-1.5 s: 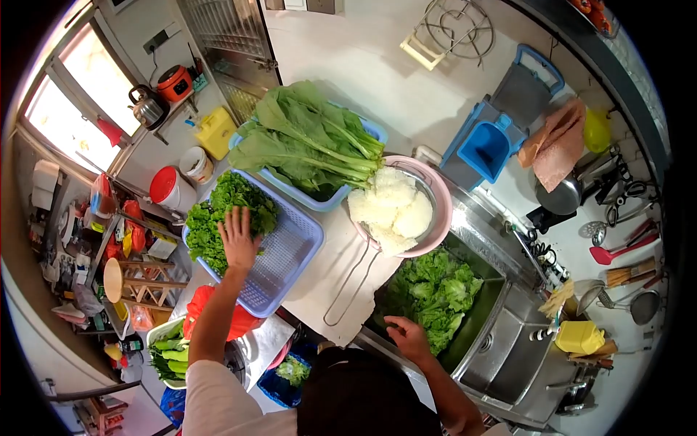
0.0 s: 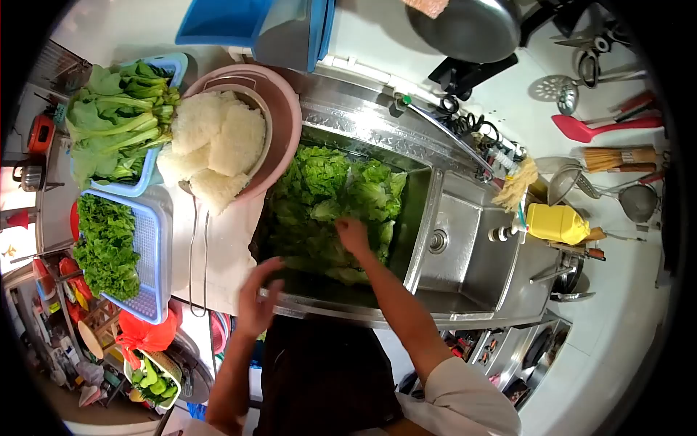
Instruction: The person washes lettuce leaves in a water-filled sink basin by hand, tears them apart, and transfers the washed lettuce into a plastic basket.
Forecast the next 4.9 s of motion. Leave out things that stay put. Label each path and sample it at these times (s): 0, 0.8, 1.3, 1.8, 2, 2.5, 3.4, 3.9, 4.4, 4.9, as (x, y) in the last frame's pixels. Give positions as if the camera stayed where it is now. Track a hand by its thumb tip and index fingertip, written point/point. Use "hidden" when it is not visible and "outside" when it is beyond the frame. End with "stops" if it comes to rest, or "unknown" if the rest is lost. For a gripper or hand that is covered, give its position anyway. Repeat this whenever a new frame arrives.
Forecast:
loose green lettuce leaves: (338, 207) (343, 220) (343, 219) (342, 218) (341, 216) (341, 215) (346, 211) (345, 206) (344, 214) (350, 209)
left hand: (273, 283)/(272, 265) (317, 184)/(318, 183) (316, 201)/(313, 196) (315, 196)/(307, 190) (310, 199)/(303, 196) (305, 212)/(301, 207) (316, 197)/(313, 193) (314, 206)/(312, 200) (306, 212)/(301, 205) (295, 220)/(294, 212)
right hand: (338, 225)/(337, 222) (321, 166)/(325, 162) (343, 180)/(353, 171) (374, 187)/(375, 178) (360, 208)/(357, 200) (341, 208)/(345, 198) (341, 227)/(342, 214) (318, 200)/(319, 190) (332, 176)/(341, 178) (308, 210)/(311, 205)

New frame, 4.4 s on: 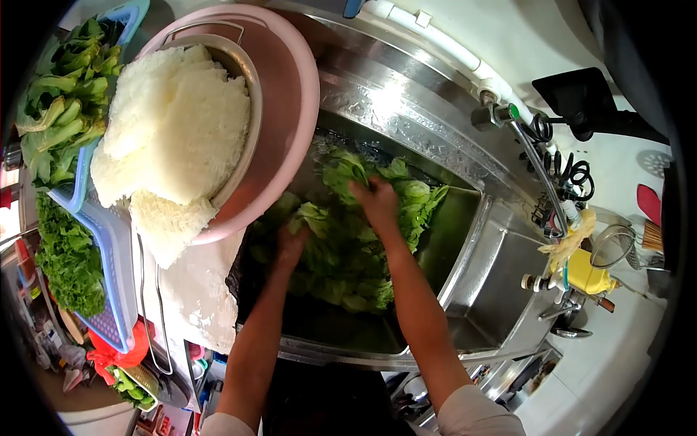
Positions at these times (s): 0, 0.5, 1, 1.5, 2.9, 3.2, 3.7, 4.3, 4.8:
loose green lettuce leaves: (357, 229) (366, 225) (368, 231) (373, 228) (355, 234) (362, 234) (358, 234) (359, 235) (352, 240)
small bunch of lettuce leaves: (309, 219) (298, 219) (306, 214) (313, 229) (290, 224) (294, 224) (296, 226) stops
left hand: (308, 224)/(303, 212) (292, 228)/(292, 215) (312, 228)/(308, 215) (312, 222)/(308, 212) (297, 240)/(283, 217) (300, 239)/(281, 219) (300, 242)/(287, 220) (305, 239)/(293, 219) (304, 242)/(294, 222)
right hand: (351, 184)/(361, 185) (312, 230)/(316, 220) (323, 198)/(325, 189) (336, 233)/(339, 227) (351, 233)/(356, 218) (388, 228)/(392, 224) (385, 235)/(387, 217) (371, 193)/(375, 179) (365, 179)/(368, 166)

